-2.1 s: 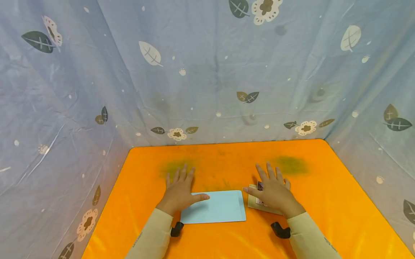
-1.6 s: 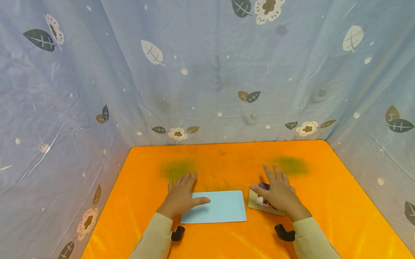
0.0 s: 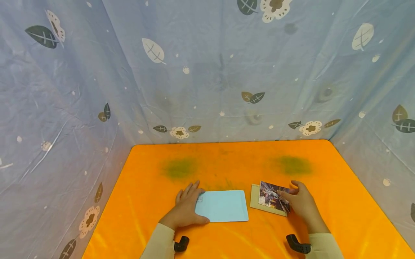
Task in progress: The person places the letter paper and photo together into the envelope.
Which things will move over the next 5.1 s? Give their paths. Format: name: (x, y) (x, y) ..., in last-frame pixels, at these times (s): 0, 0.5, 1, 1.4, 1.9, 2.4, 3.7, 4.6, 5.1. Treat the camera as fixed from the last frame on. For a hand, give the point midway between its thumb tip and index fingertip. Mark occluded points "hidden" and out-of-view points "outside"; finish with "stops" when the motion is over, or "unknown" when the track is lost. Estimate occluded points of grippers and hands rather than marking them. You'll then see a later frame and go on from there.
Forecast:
glossy color photo: (274, 196) (274, 197) (275, 197) (275, 197) (273, 196) (272, 194) (265, 195) (261, 198) (259, 199)
right hand: (288, 185) (291, 189) (292, 189) (291, 191) (291, 190) (290, 190) (281, 189) (276, 192) (274, 193)

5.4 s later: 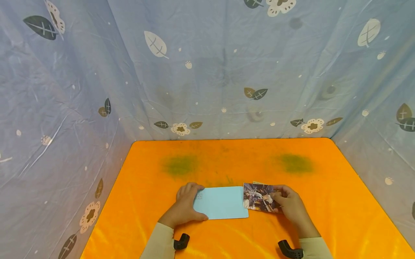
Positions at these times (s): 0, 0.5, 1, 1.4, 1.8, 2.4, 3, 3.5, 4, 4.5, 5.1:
glossy color photo: (261, 198) (259, 201) (258, 203) (257, 203) (255, 204) (253, 204) (252, 204) (250, 204) (249, 204) stops
right hand: (274, 191) (271, 194) (269, 195) (268, 196) (266, 197) (265, 200) (263, 200) (260, 200) (257, 200) (255, 201) (252, 201)

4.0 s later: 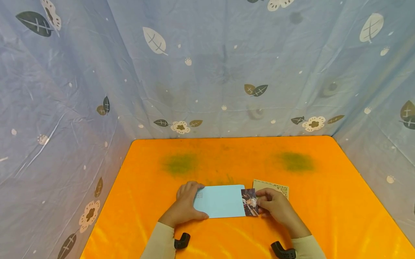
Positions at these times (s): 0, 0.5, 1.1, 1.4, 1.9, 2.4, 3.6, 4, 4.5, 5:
right hand: (258, 199) (255, 199) (253, 200) (252, 200) (249, 200) (248, 200) (242, 200) (242, 200) (250, 196) (263, 192)

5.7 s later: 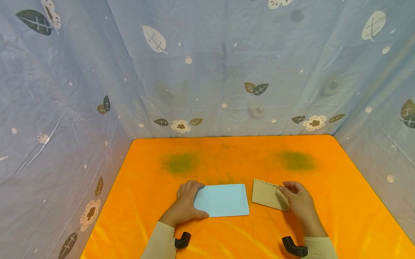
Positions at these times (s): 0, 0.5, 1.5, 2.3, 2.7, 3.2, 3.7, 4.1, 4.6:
tan folded letter paper: (270, 195) (271, 195) (260, 199) (261, 196) (259, 195) (258, 196) stops
right hand: (283, 185) (289, 182) (278, 190) (280, 187) (275, 190) (276, 192) stops

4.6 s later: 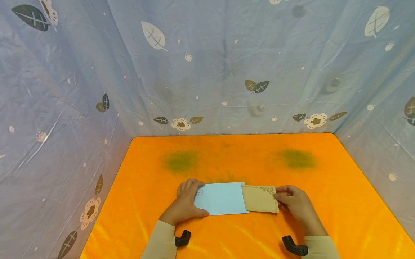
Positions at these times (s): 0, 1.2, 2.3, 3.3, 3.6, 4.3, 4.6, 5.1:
tan folded letter paper: (260, 199) (256, 199) (254, 199) (252, 200) (251, 200) stops
right hand: (277, 194) (270, 195) (267, 195) (262, 195) unknown

